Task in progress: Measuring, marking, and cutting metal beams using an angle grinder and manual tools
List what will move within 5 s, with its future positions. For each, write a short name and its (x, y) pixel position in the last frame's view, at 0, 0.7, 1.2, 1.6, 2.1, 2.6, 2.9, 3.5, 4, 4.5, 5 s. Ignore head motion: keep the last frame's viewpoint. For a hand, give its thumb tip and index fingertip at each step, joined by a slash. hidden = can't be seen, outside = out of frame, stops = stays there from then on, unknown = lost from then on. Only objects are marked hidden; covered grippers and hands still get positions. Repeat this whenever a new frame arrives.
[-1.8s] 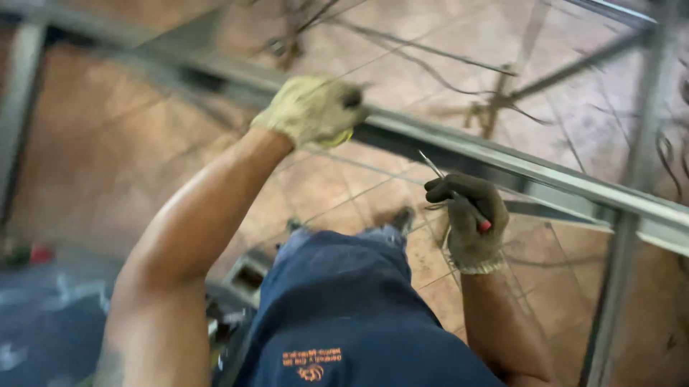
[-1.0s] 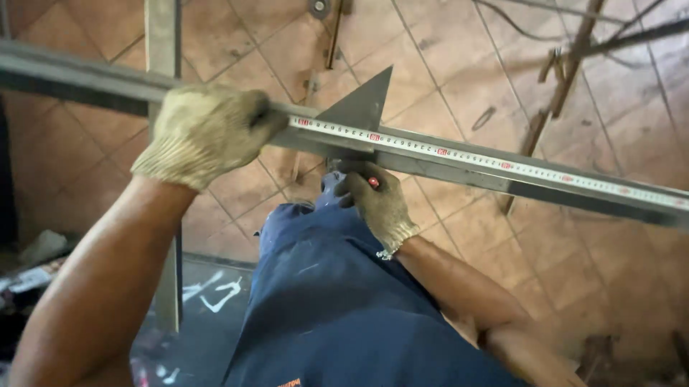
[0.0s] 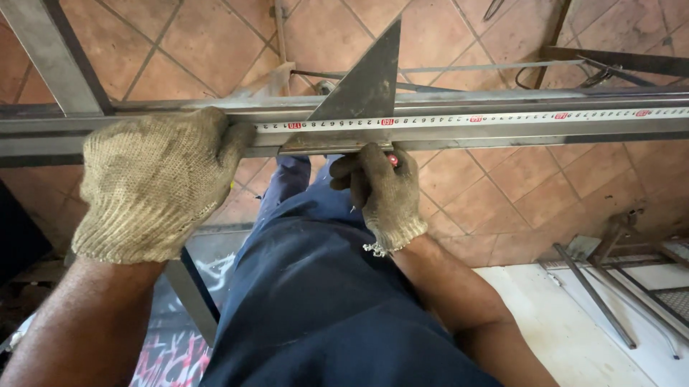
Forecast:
yellow tape measure: (210, 167) (213, 170) (219, 190) (342, 238) (353, 224) (331, 246) (301, 281) (91, 143) (57, 147) stops
red-capped scriber: (391, 161) (389, 160) (414, 169) (509, 228) (523, 204) (557, 261) (439, 287) (377, 286) (455, 217) (439, 162) (429, 161)
left hand: (238, 124)/(222, 141) (237, 130)/(215, 144) (258, 154)/(247, 143) (370, 224)/(355, 223) (386, 209)/(369, 204) (375, 239)/(362, 225) (337, 278)/(347, 236) (48, 95)/(50, 81) (278, 163)/(230, 117) (360, 157)/(364, 92) (348, 158)/(350, 110)
right hand: (366, 144)/(345, 171) (363, 148)/(349, 168) (394, 149)/(376, 161) (576, 193)/(573, 203) (593, 174)/(580, 180) (615, 233)/(598, 256) (428, 267)/(437, 250) (428, 308)/(390, 250) (452, 224)/(458, 213) (425, 160)/(445, 147) (423, 160)/(421, 158)

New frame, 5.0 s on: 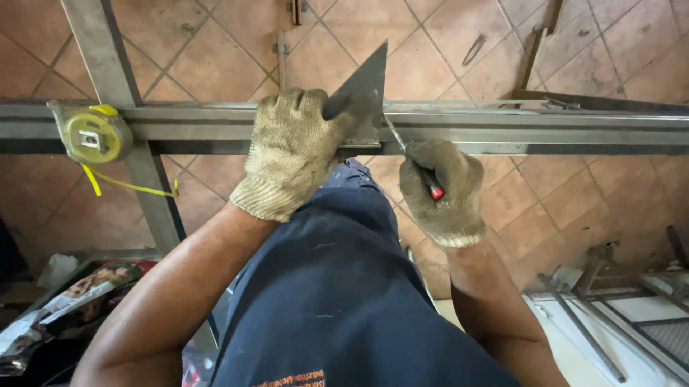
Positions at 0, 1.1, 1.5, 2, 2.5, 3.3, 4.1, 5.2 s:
yellow tape measure: (95, 135) (95, 135) (95, 135) (95, 135) (95, 135) (100, 129) outside outside
triangular metal square: (360, 103) (365, 94) (367, 106) (363, 103) (349, 122) (141, 270) (249, 183) (366, 141)
red-capped scriber: (417, 163) (446, 166) (432, 159) (417, 210) (465, 102) (120, 121) (419, 80) (453, 102)
long steel profile beam: (366, 125) (366, 125) (366, 125) (366, 125) (390, 123) (151, 183) (292, 129) (398, 118)
left hand: (347, 161)/(351, 117) (342, 150)/(346, 119) (337, 142)/(335, 110) (343, 151)/(344, 116) (328, 148)/(330, 113) (162, 310)/(152, 255) (235, 219)/(229, 174) (356, 150)/(366, 117)
right hand: (412, 162)/(410, 160) (417, 161)/(430, 144) (418, 157)/(432, 147) (398, 195)/(397, 184) (426, 139)/(448, 117) (122, 152)/(75, 106) (374, 102)/(389, 53) (439, 151)/(437, 115)

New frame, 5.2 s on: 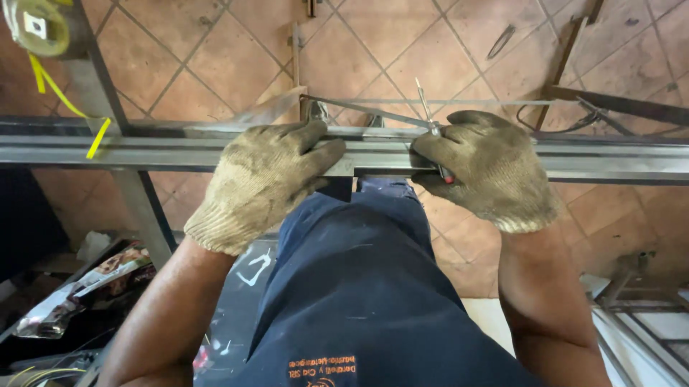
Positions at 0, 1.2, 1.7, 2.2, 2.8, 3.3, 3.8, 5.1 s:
red-capped scriber: (435, 133) (433, 134) (433, 134) (435, 128) (408, 200) (397, 198) (404, 195) (482, 137)
left hand: (328, 183)/(339, 150) (334, 179)/(341, 148) (325, 181)/(339, 150) (323, 171)/(342, 142) (339, 156)/(340, 140) (337, 152)/(338, 139) (339, 152)/(341, 132) (330, 162)/(333, 132)
right hand: (419, 183)/(418, 146) (412, 174)/(424, 155) (406, 172)/(422, 151) (418, 169)/(421, 145) (389, 200)/(395, 186) (380, 197)/(382, 190) (383, 184)/(384, 170) (443, 176)/(455, 133)

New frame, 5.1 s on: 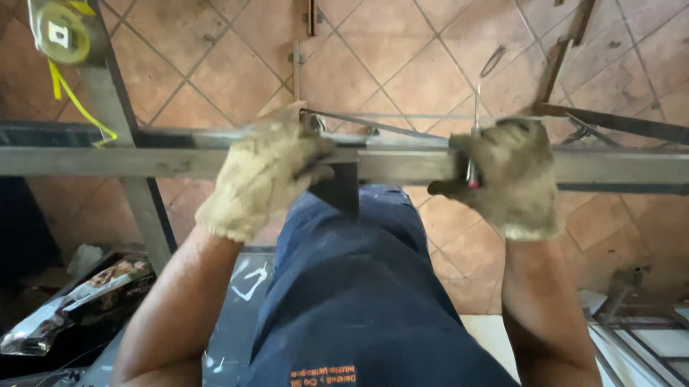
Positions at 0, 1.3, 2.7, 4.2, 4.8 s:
red-capped scriber: (475, 145) (489, 157) (490, 159) (405, 194) (408, 233)
left hand: (329, 168)/(331, 139) (331, 187)/(323, 163) (325, 191)/(326, 163) (335, 151)/(332, 138) (331, 148)/(333, 138)
right hand: (438, 183)/(449, 141) (435, 173)/(457, 162) (438, 162)/(456, 162) (376, 202)/(385, 174) (383, 224)/(386, 214)

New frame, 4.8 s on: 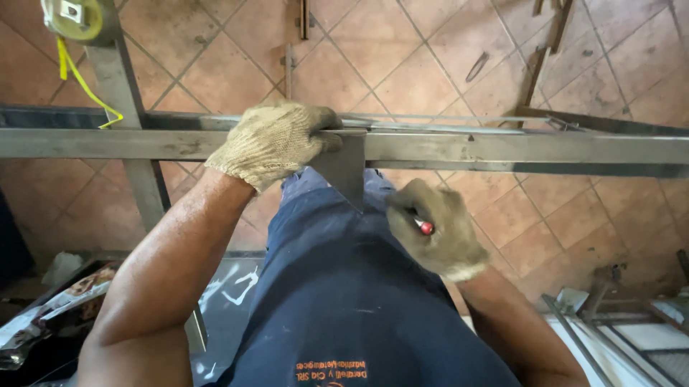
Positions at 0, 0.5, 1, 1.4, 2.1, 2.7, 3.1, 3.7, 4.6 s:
red-capped scriber: (415, 218) (422, 215) (461, 122) (461, 130) (462, 136) (462, 134) (462, 134) (421, 187) (410, 181)
left hand: (338, 136)/(338, 129) (334, 134)/(340, 121) (327, 154)/(324, 126) (327, 161)/(324, 139) (336, 168)/(332, 145) (331, 177)/(333, 148) (329, 178)/(332, 148) (329, 140)/(333, 133) (341, 137)/(334, 130)
right hand: (390, 211)/(392, 200) (394, 195)/(398, 188) (444, 171)/(440, 132) (445, 161)/(444, 148) (443, 166)/(443, 141) (443, 164)/(445, 146) (444, 164)/(445, 148) (416, 188)/(417, 176) (400, 177)/(406, 169)

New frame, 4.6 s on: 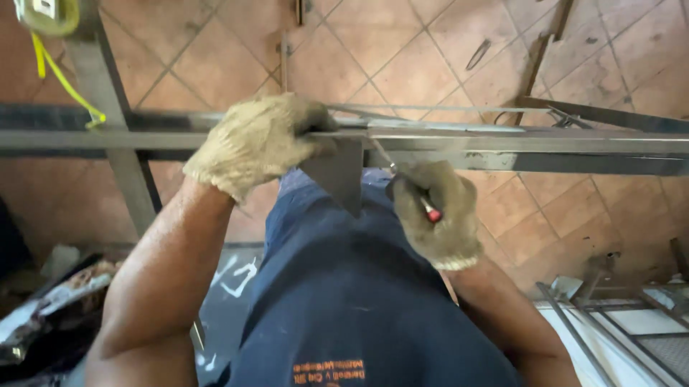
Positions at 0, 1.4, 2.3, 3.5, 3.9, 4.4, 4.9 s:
triangular metal square: (340, 172) (339, 155) (586, 291) outside outside outside outside
red-capped scriber: (408, 185) (467, 135) (595, 326) outside outside outside outside
long steel profile beam: (371, 144) (380, 157) (648, 186) hidden hidden hidden hidden
left hand: (340, 139)/(332, 130) (325, 147)/(318, 122) (598, 291)/(606, 259) outside outside outside outside
right hand: (398, 180)/(404, 172) (436, 161)/(444, 128) (574, 310)/(591, 308) outside outside outside outside

